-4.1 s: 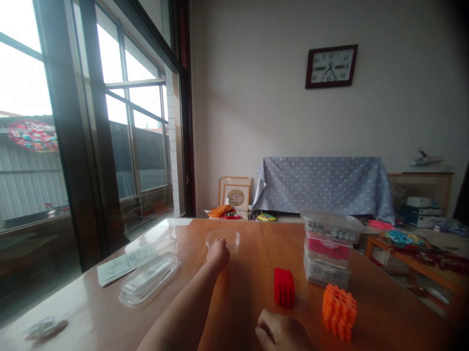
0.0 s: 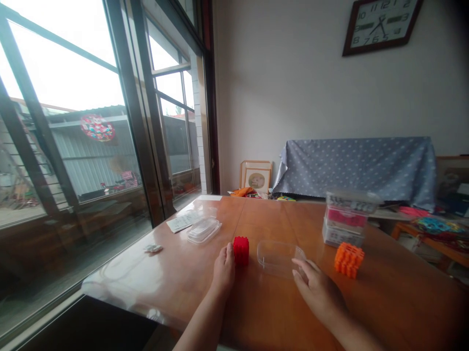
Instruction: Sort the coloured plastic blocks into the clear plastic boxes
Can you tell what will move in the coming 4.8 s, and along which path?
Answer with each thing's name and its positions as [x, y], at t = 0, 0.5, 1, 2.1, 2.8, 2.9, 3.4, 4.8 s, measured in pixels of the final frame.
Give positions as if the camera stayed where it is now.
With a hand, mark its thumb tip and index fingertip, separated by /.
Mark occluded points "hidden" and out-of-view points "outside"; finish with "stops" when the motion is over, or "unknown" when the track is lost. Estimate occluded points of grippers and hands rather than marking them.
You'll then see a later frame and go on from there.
red toothed block: hidden hidden hidden hidden [247, 241] [248, 241] [276, 240] [296, 266]
right hand: [297, 272]/[292, 262] [310, 237]/[307, 246] [306, 240]/[300, 246] stops

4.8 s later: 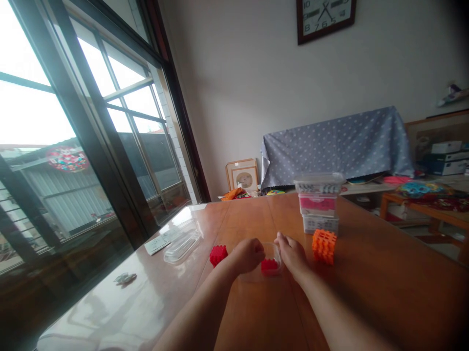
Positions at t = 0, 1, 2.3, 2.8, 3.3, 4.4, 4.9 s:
red toothed block: hidden [218, 253] [265, 261] [269, 263] stops
left hand: [262, 256]/[264, 256] [214, 261]/[223, 246] [268, 265]/[267, 255] [262, 266]/[263, 268] [250, 247]/[252, 246] [222, 251]/[223, 240] [216, 284]/[218, 281]

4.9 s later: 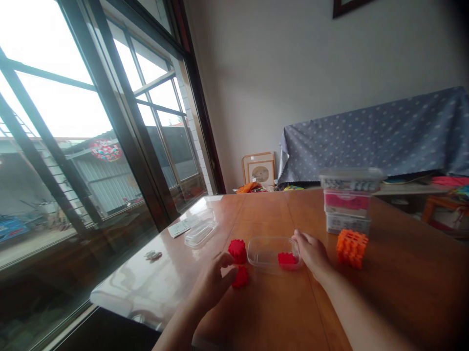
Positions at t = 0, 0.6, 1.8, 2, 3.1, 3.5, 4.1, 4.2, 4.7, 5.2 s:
red toothed block: [240, 277] [242, 276] [275, 247] [282, 250] [287, 255] [287, 256] [287, 256] [287, 256] [287, 256] hidden
red toothed block: hidden hidden hidden hidden hidden hidden [235, 247] [235, 247] [236, 245] [280, 251]
left hand: [234, 269]/[235, 267] [236, 274]/[238, 281] [274, 257]/[275, 248] [281, 258]/[281, 248] [276, 260]/[278, 256] [266, 243]/[267, 239] [231, 258]/[241, 241] [231, 256]/[242, 243] [232, 254]/[239, 241] [282, 265]/[280, 247]

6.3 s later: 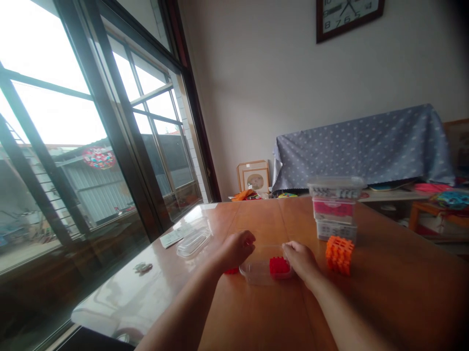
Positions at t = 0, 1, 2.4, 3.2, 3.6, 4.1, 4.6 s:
red toothed block: hidden [230, 255] [276, 261] [279, 263] stops
red toothed block: hidden hidden hidden hidden [231, 256] [231, 250] [255, 261]
left hand: [252, 248]/[254, 244] [228, 265]/[233, 251] [275, 270]/[273, 256] [233, 252]/[234, 243] [230, 268]/[234, 248] [233, 260]/[236, 243] [259, 276]/[260, 258]

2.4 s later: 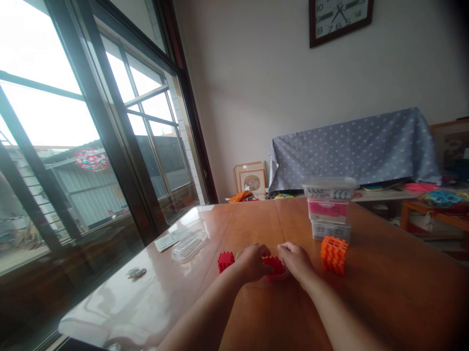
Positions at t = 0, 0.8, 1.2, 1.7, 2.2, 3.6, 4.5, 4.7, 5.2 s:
red toothed block: hidden hidden [227, 259] [227, 253] [252, 263] [251, 275] stops
red toothed block: hidden hidden hidden hidden hidden [226, 261] [241, 251] [251, 263] [248, 271]
left hand: [271, 271]/[269, 258] [229, 254]/[230, 245] [226, 271]/[230, 251] [229, 262]/[232, 245] [255, 278]/[256, 260] [226, 253]/[231, 245] [240, 261]/[243, 250] [250, 272]/[253, 260] [232, 268]/[237, 261]

